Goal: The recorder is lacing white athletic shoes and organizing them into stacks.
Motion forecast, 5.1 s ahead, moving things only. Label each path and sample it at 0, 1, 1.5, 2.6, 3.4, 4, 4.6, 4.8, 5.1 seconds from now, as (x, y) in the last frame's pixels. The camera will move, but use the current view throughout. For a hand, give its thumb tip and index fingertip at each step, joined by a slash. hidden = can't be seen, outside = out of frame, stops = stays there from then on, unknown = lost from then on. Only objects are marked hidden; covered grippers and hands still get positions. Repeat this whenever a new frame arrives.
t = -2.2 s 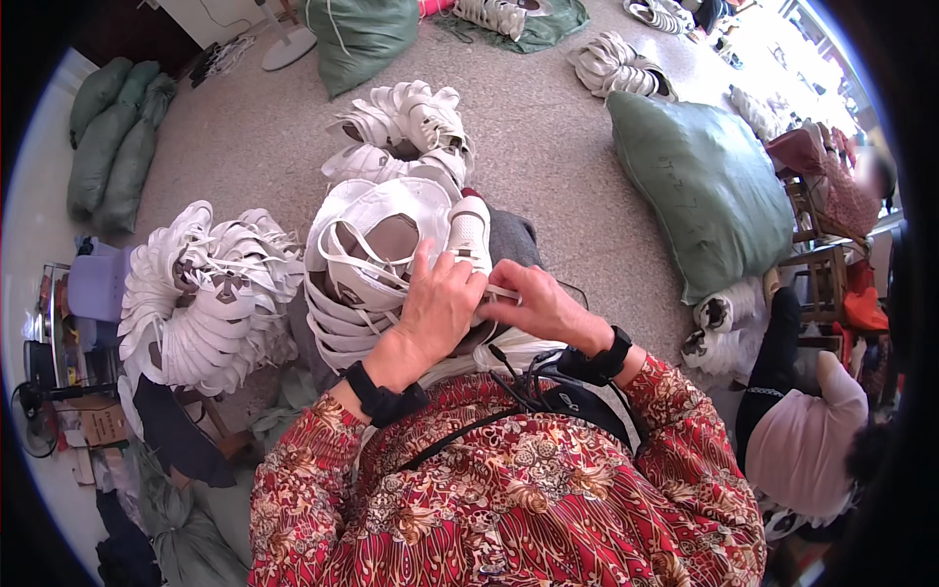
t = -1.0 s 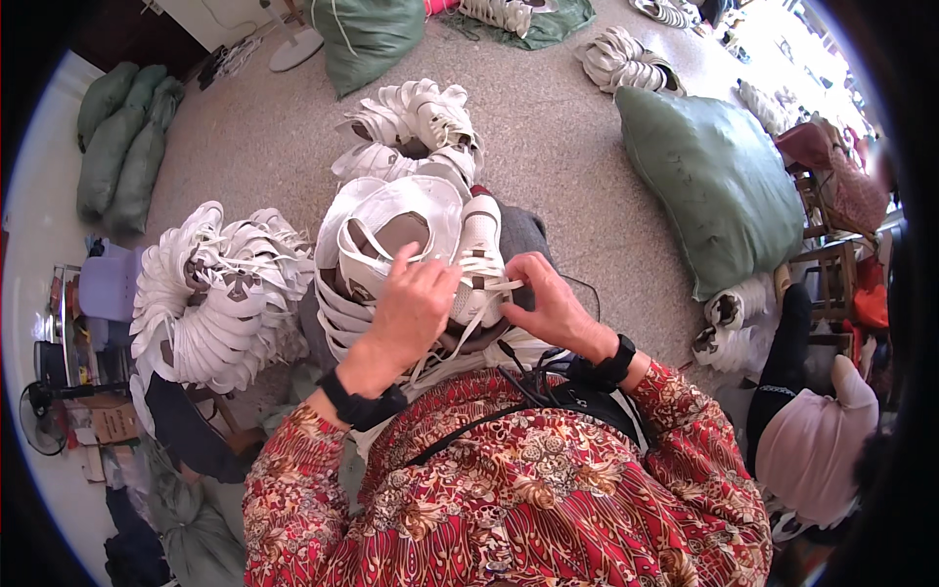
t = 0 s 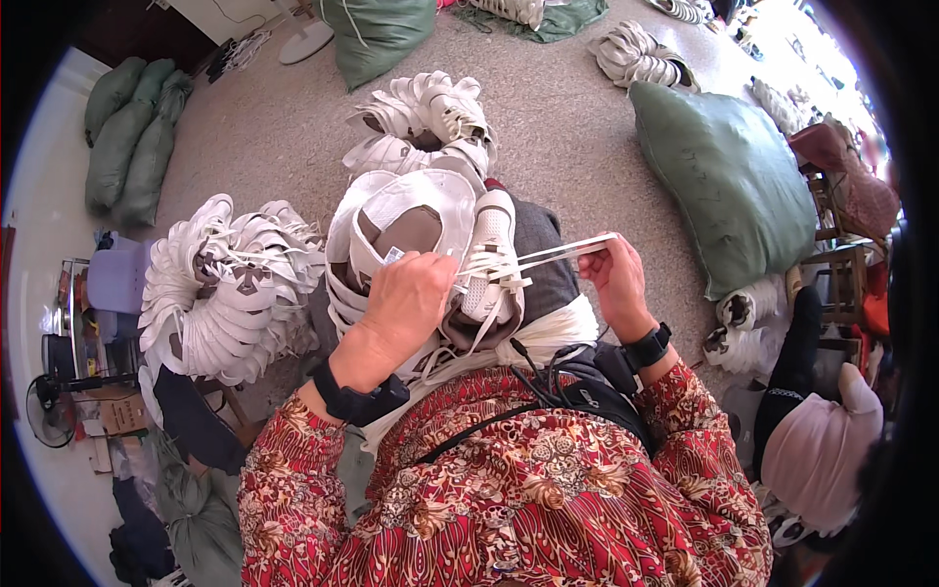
white laced shoe upper: (490, 264) (494, 249) (492, 230) (482, 224) (480, 216) (475, 238) (477, 224) stops
white shoelace: (531, 260) (506, 258) (504, 236) (489, 219) (479, 231) (472, 202) (487, 218) stops
left hand: (452, 277)/(454, 266) (436, 277)/(432, 275) (437, 303)/(438, 288) (458, 237)/(456, 232) (467, 232)/(469, 234) (426, 228)/(429, 232) (457, 240)/(453, 237) (458, 241)/(452, 240) (466, 257)/(460, 232)
right hand: (611, 234)/(594, 239) (458, 281)/(454, 291) (478, 262)/(472, 267) (472, 257)/(467, 249) (483, 249)/(486, 238) (480, 251)/(475, 247) (463, 257)/(463, 253) (463, 258)/(463, 254) (477, 248)/(464, 251)

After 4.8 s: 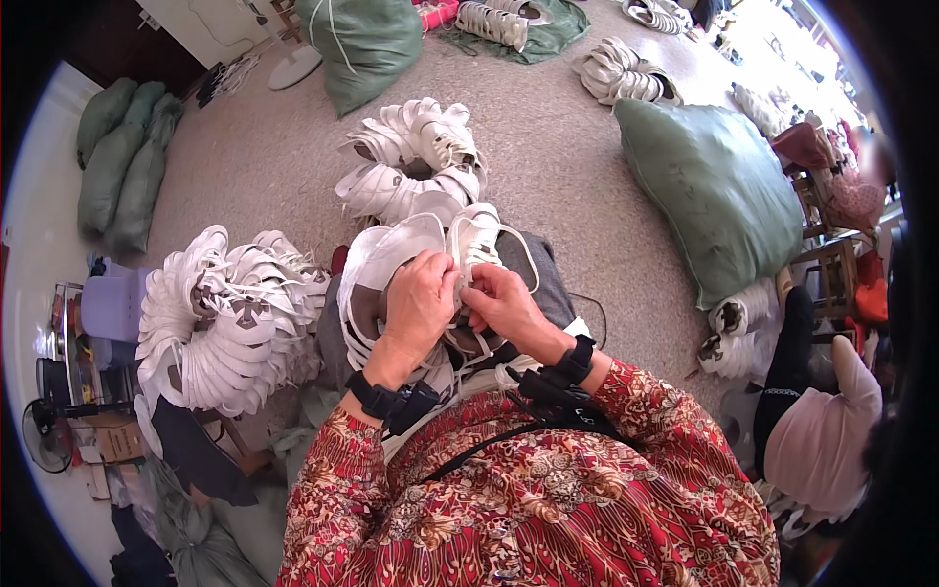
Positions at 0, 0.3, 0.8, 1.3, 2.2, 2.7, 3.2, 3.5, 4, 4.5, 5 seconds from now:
white laced shoe upper: (474, 252) (473, 251) (476, 274) (480, 271) (487, 267) (481, 264) (480, 272) (482, 259) (478, 258) (480, 271) (477, 263)
white shoelace: (481, 249) (481, 252) (491, 277) (498, 281) (508, 282) (522, 273) (514, 279) (553, 276) (534, 288) (497, 281) (481, 280)
left hand: (456, 273)/(450, 273) (465, 289)/(458, 265) (450, 297)/(447, 272) (453, 286)/(448, 261) (475, 281)/(468, 272) (475, 294)/(481, 281) (384, 294)/(389, 275) (484, 300)/(490, 284) (480, 287)/(484, 282) (457, 291)/(468, 282) (506, 314)/(495, 297)
right hand: (462, 289)/(461, 285) (475, 279)/(462, 282) (545, 302)/(547, 311) (588, 302)/(587, 297) (555, 306)/(555, 314) (598, 252)/(580, 274) (676, 249)/(670, 266) (694, 248)/(685, 249) (623, 273)/(610, 267) (523, 299)/(519, 300) (522, 298)/(519, 292)

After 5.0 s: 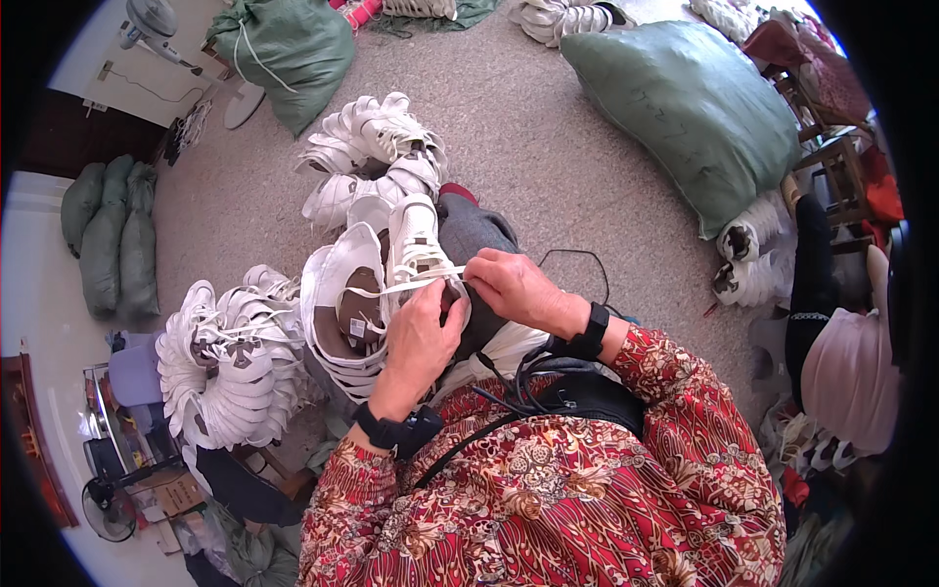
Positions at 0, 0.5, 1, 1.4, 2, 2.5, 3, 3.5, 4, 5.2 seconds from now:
white shoelace: (428, 274) (429, 279) (444, 277) (444, 275) (432, 284) (429, 289) (431, 295) (435, 294) (450, 286) (453, 286)
left hand: (460, 303)/(447, 288) (472, 327)/(458, 292) (470, 333)/(467, 297) (476, 336)/(468, 309) (465, 348)/(461, 316) (461, 366)/(460, 341) (459, 376)/(459, 352) (415, 327)/(413, 306) (441, 307)/(437, 299) (406, 349)/(405, 332)
right hand: (476, 282)/(472, 276) (486, 284)/(485, 280) (496, 273)/(495, 277) (496, 272)/(494, 276) (478, 292)/(476, 281) (474, 302)/(474, 285) (464, 309)/(468, 272) (473, 314)/(483, 307) (468, 348)/(468, 342) (652, 210)/(640, 230)

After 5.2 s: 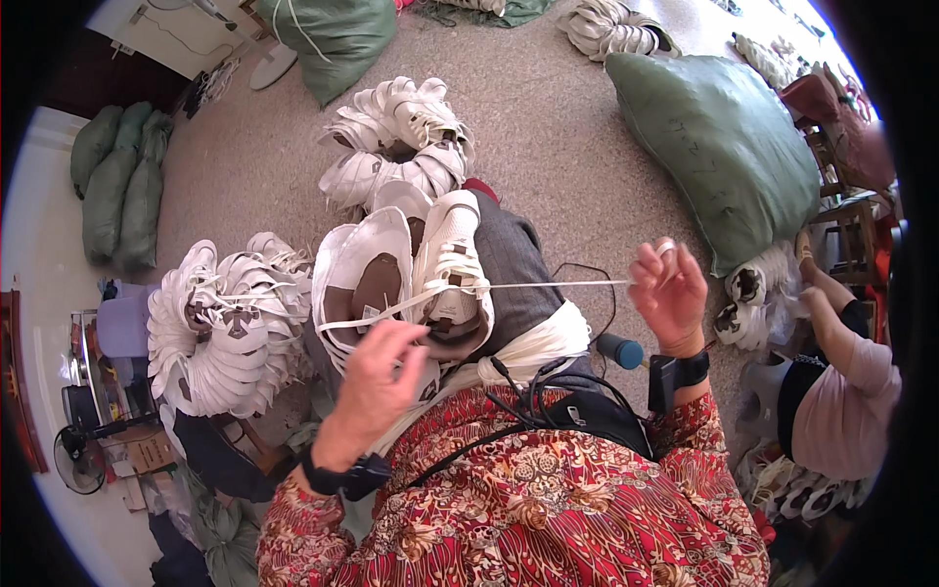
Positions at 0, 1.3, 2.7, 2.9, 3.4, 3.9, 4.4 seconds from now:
white shoelace: (478, 288) (463, 292) (463, 278) (454, 278) stops
left hand: (421, 346)/(423, 328) (483, 320)/(475, 317) (435, 310)/(438, 307) (422, 330)/(427, 327) (435, 312)/(444, 316) (426, 299)/(422, 292) (425, 284)/(429, 267)
right hand: (689, 246)/(675, 264) (509, 307)/(507, 304) (486, 303)/(497, 277) (499, 269)/(504, 254) (479, 307)/(499, 300) (487, 302)/(504, 294) (481, 285)/(479, 260)

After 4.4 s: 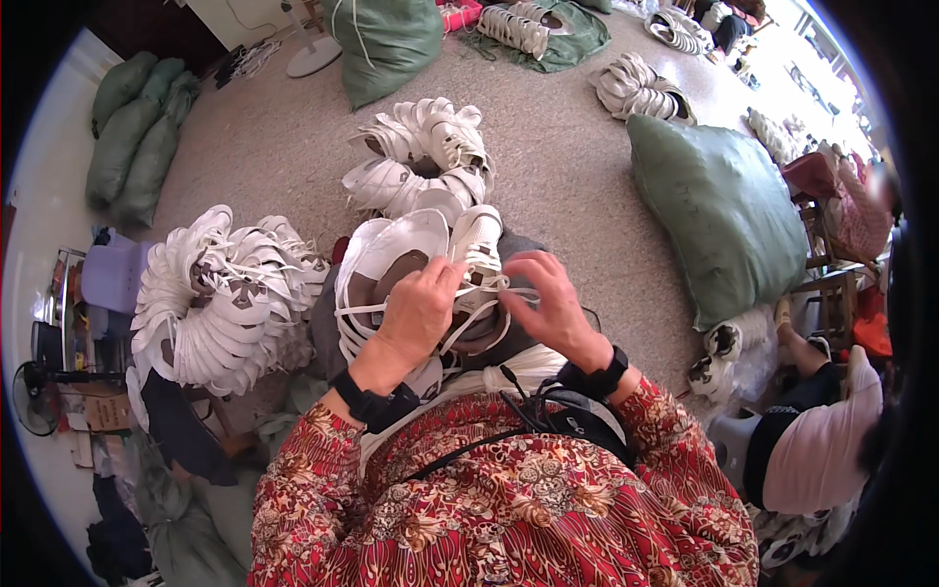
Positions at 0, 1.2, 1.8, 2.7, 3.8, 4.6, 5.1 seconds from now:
white shoelace: (484, 291) (487, 280) (489, 266) (491, 264) (493, 294) stops
left hand: (456, 285)/(463, 270) (428, 286)/(427, 282) (452, 280)/(449, 275) (461, 298)/(462, 285) (457, 286)/(454, 280) (463, 279)/(458, 265) (452, 284)/(445, 281)
right hand: (505, 295)/(508, 273) (552, 253)/(544, 251) (482, 305)/(468, 290) (473, 299)/(456, 298) (561, 318)/(558, 319) (520, 319)/(520, 320) (520, 317)/(516, 309)

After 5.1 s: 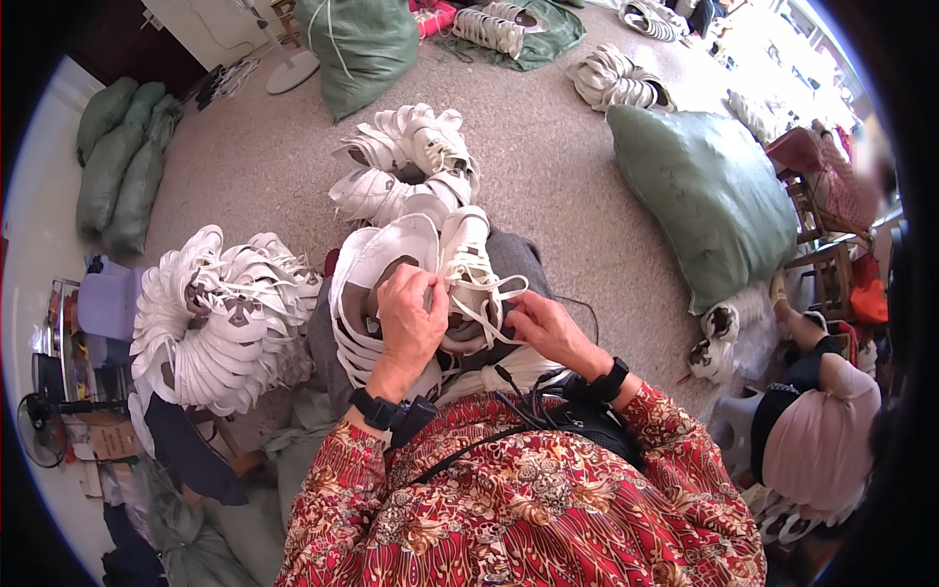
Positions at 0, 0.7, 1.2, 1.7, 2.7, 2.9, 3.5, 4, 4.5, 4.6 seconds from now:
bundle of nested white shoe uppers: (370, 293) (370, 293) (370, 293) (387, 299) (403, 295) (404, 294) (393, 310) (385, 327) (330, 334) (327, 333)
left hand: (444, 286)/(437, 284) (453, 286)/(444, 281) (423, 266)/(421, 259) (413, 321)/(400, 314) (447, 306)/(450, 292) (440, 324)/(444, 305) (419, 371)/(419, 356) (360, 344)/(352, 350) (250, 422)/(243, 432) (262, 435)/(256, 447)
right hand: (513, 315)/(509, 306) (507, 324)/(505, 313) (508, 324)/(497, 302) (511, 283)/(490, 280) (475, 306)/(469, 296) (460, 248)/(465, 231) (434, 352)/(426, 332) (498, 263)/(493, 251) (487, 283)/(483, 288) (484, 263)/(478, 275)

